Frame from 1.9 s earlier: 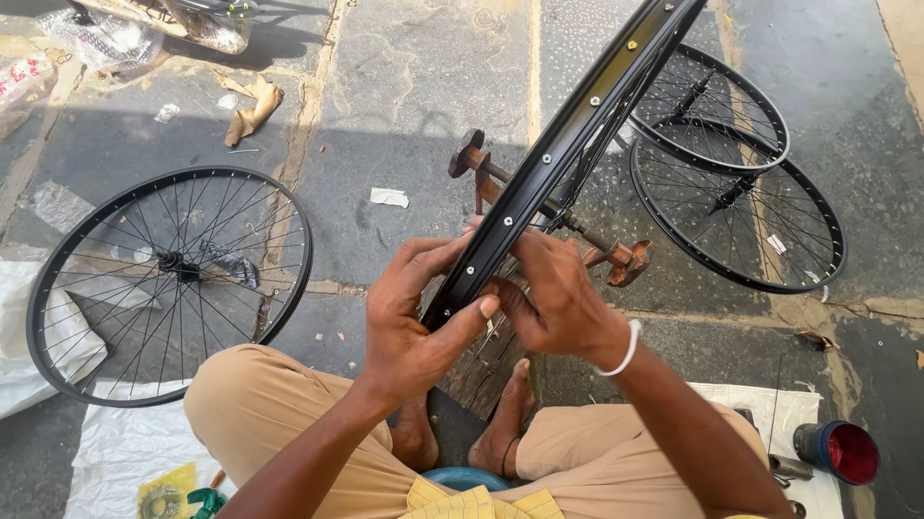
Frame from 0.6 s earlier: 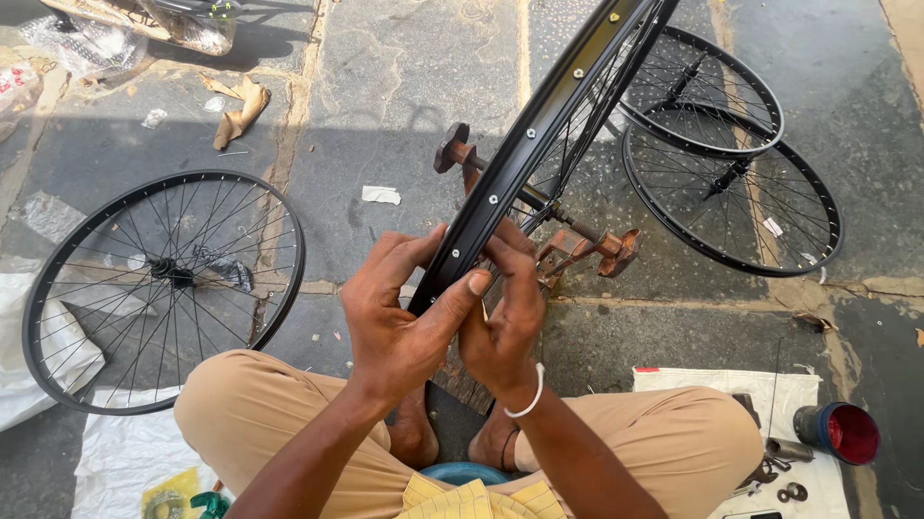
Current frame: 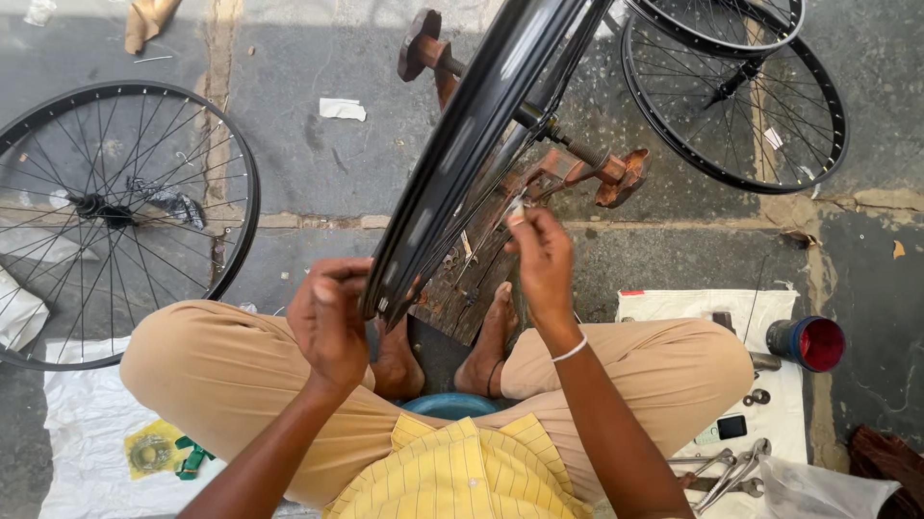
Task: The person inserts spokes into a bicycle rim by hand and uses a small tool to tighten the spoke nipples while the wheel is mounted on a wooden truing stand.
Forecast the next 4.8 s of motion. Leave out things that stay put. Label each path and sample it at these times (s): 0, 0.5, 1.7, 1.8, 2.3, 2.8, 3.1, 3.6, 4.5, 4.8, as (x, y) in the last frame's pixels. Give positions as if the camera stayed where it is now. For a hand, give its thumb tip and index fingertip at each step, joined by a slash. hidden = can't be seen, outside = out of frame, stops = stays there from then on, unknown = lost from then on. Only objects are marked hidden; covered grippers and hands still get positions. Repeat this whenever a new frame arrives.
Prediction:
black spoked bicycle wheel: (484, 137) (460, 172) (477, 150) (482, 135) (456, 175) (468, 164) (494, 130) (548, 64) (556, 81) (523, 118)
small metal spoke key: (515, 211) hidden hidden hidden hidden (462, 271) hidden hidden (540, 109) (554, 243)
left hand: (318, 269)/(366, 245) (386, 315)/(388, 315) (412, 210)/(372, 159) (468, 169)/(419, 102) (404, 320)/(392, 302) (393, 336)/(364, 299) (416, 319)/(369, 256) (459, 275)/(425, 202) (527, 159)/(471, 34) (333, 266)/(345, 262)
right hand: (515, 219)/(505, 224) (448, 261)/(473, 290) (453, 265)/(479, 294) (459, 270)/(480, 289) (449, 262)/(476, 294) (457, 289)/(466, 278) (416, 289)/(403, 263) (451, 240)/(440, 188) (543, 136)/(546, 125) (562, 255)/(548, 250)

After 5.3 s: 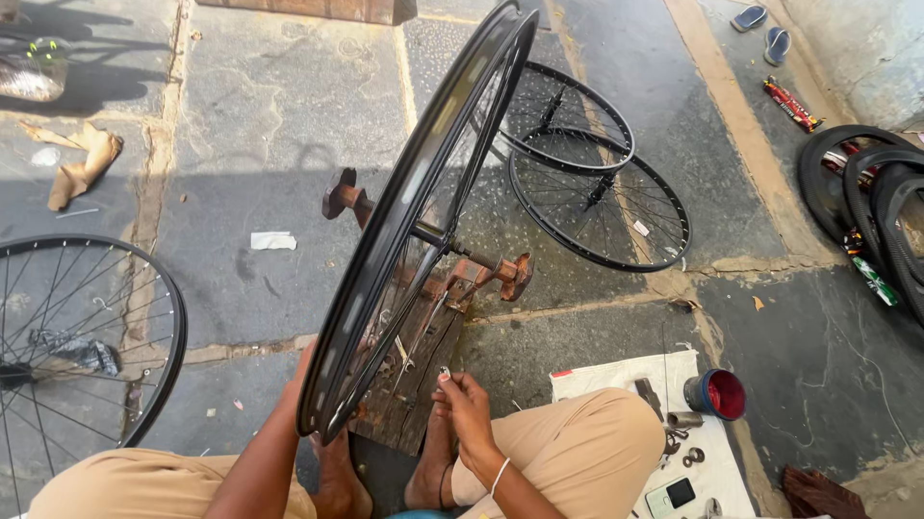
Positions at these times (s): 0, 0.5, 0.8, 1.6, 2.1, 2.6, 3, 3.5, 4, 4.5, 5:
black spoked bicycle wheel: (422, 228) (422, 228) (422, 228) (416, 255) (409, 253) (389, 268) (432, 261) (449, 273) (381, 262) stops
small metal spoke key: (443, 375) (410, 398) (394, 411) (340, 462) (360, 429) (339, 413) (359, 393) (388, 364) (464, 352) (427, 387) (416, 396)
left hand: (353, 338)/(362, 333) (360, 358)/(325, 383) (359, 358)/(323, 384) (357, 358)/(323, 387) (349, 365)/(328, 370) (292, 462)/(288, 434) (336, 396)/(336, 384) (364, 372)/(366, 356) (221, 367)/(249, 370) (352, 356)/(320, 380) (357, 355)/(322, 379)
right hand: (444, 376)/(439, 382) (411, 400)/(409, 406) (395, 415)/(392, 419) (325, 455)/(330, 439) (344, 446)/(353, 430) (344, 430)/(336, 399) (371, 400)/(354, 368) (371, 398)/(387, 372) (466, 364)/(463, 364) (432, 392)/(426, 394) (418, 396)/(414, 402)

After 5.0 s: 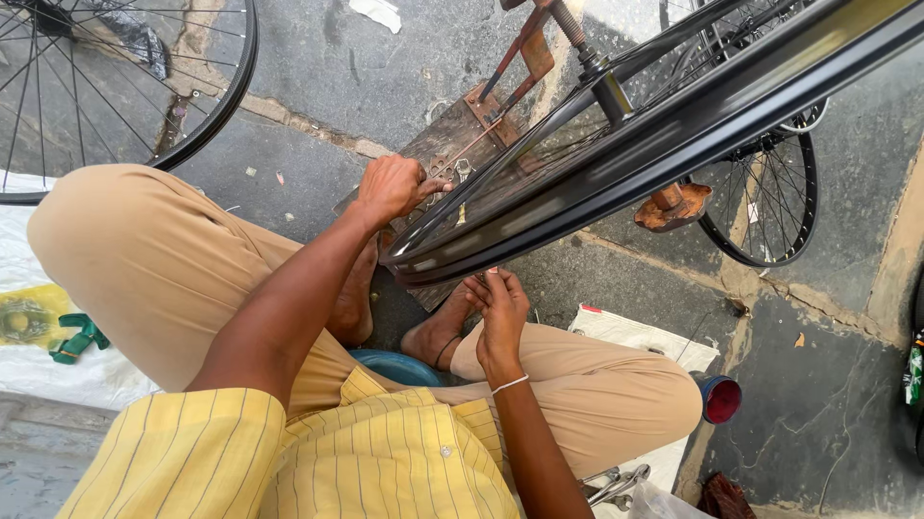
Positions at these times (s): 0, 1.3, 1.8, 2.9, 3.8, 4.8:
small metal spoke key: (491, 271) (472, 274) (478, 275) hidden hidden hidden
rusty orange clamp screw knob: (671, 206) (671, 206) (671, 206) (659, 225) (638, 230) (640, 234)
left hand: (449, 193)/(404, 196) (457, 190)/(412, 199) (459, 187)/(410, 195) (443, 90)/(453, 90) outside outside
right hand: (493, 272)/(485, 275) (467, 273)/(471, 273) (472, 275)/(482, 275) (681, 193)/(671, 200) (669, 178)/(653, 190) (666, 192)/(645, 201)

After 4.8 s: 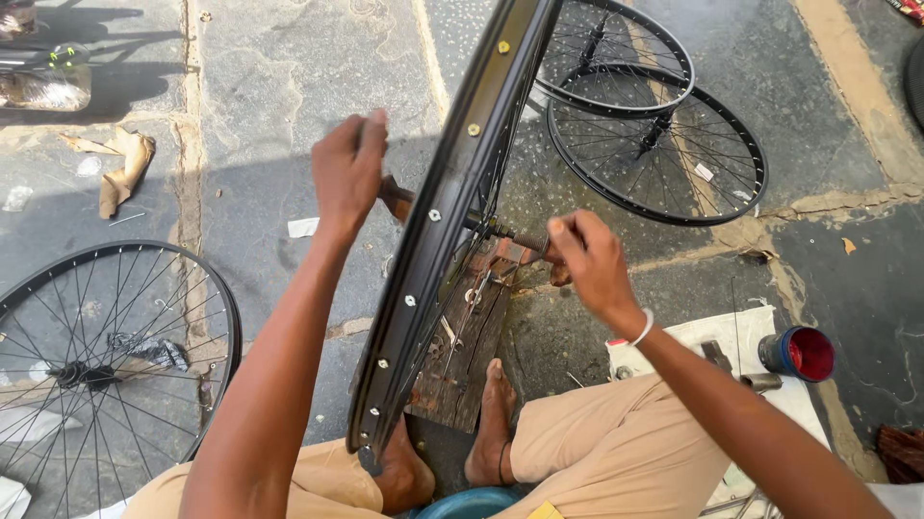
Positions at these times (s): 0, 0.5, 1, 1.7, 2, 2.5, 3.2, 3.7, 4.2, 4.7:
black spoked bicycle wheel: (450, 216) (450, 216) (450, 216) (450, 216) (450, 216) (465, 238) (474, 251) (473, 251) (470, 252) (443, 240)
rusty orange clamp screw knob: (566, 259) (569, 242) (561, 256) (582, 244) (578, 247) (578, 247) (578, 254) (588, 259) (595, 282) (595, 282)
dark rusty clamp screw knob: (372, 180) (359, 175) (355, 194) (370, 172) (361, 166) (368, 206) stops
left hand: (381, 125)/(387, 152) (389, 135)/(376, 165) (374, 165)/(364, 191) (417, 127)/(380, 163) (350, 28)/(354, 52) (495, 368)/(466, 239) (454, 379)/(459, 264) (457, 388)/(460, 272) (464, 375)/(451, 251) (487, 352)/(472, 211)
right hand: (557, 218)/(553, 231) (559, 221)/(559, 221) (548, 249)/(551, 236) (571, 220)/(615, 170) (489, 332)/(531, 279) (490, 348)/(527, 300) (579, 203)/(649, 165) (560, 263)/(616, 222) (498, 365)/(513, 317) (383, 462)/(409, 418)

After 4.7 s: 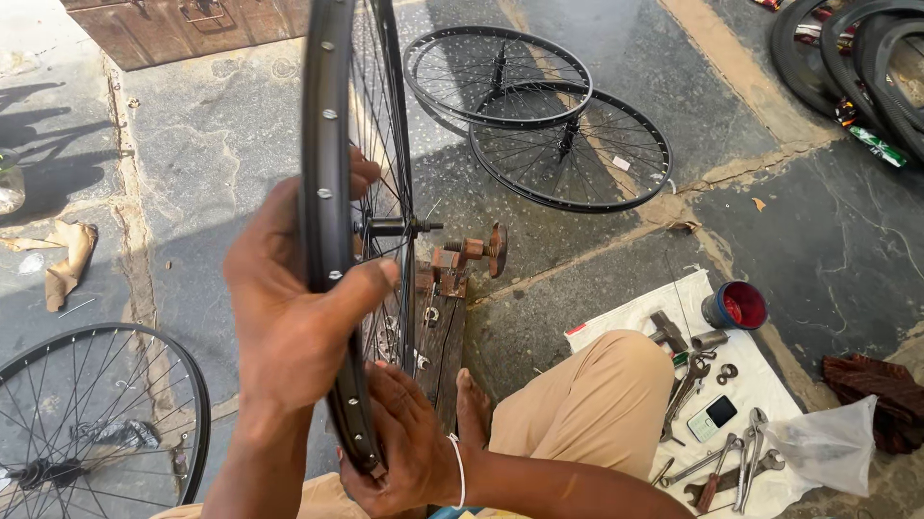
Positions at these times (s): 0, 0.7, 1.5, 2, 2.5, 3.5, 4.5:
black spoked bicycle wheel: (368, 226) (436, 93) (449, 103) (451, 136) stops
black spoked bicycle wheel: (65, 458) (65, 458) (65, 458) (65, 458) outside (289, 305) (292, 327)
left hand: (386, 268)/(362, 170) (296, 342)/(279, 281) (240, 466)/(215, 443) outside outside (194, 356)/(208, 356) (238, 345)/(264, 345)
right hand: (346, 449)/(362, 394) (466, 75)/(476, 38) (554, 112)/(554, 113) (577, 181)/(578, 177) (661, 201)/(658, 194) (279, 292)/(281, 289) (305, 302)/(314, 318)

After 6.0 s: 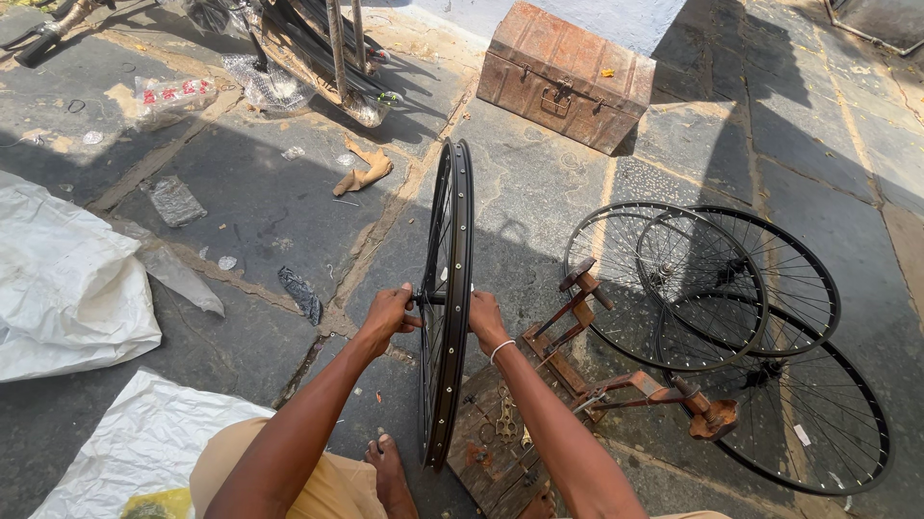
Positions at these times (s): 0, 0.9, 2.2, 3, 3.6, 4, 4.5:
black spoked bicycle wheel: (446, 300) (445, 298) (443, 299) (441, 291) (441, 299) (522, 233) (464, 213)
left hand: (406, 284)/(413, 304) (406, 282)/(413, 302) (403, 283)/(410, 301) (403, 294)/(405, 300) (407, 295)/(401, 304) (333, 494)/(304, 490) (316, 379)/(299, 412)
right hand: (462, 288)/(458, 309) (462, 292)/(457, 306) (458, 294)/(455, 308) (463, 381)/(473, 366) (453, 367)/(469, 366) (527, 293)/(545, 264) (464, 254)/(465, 241)

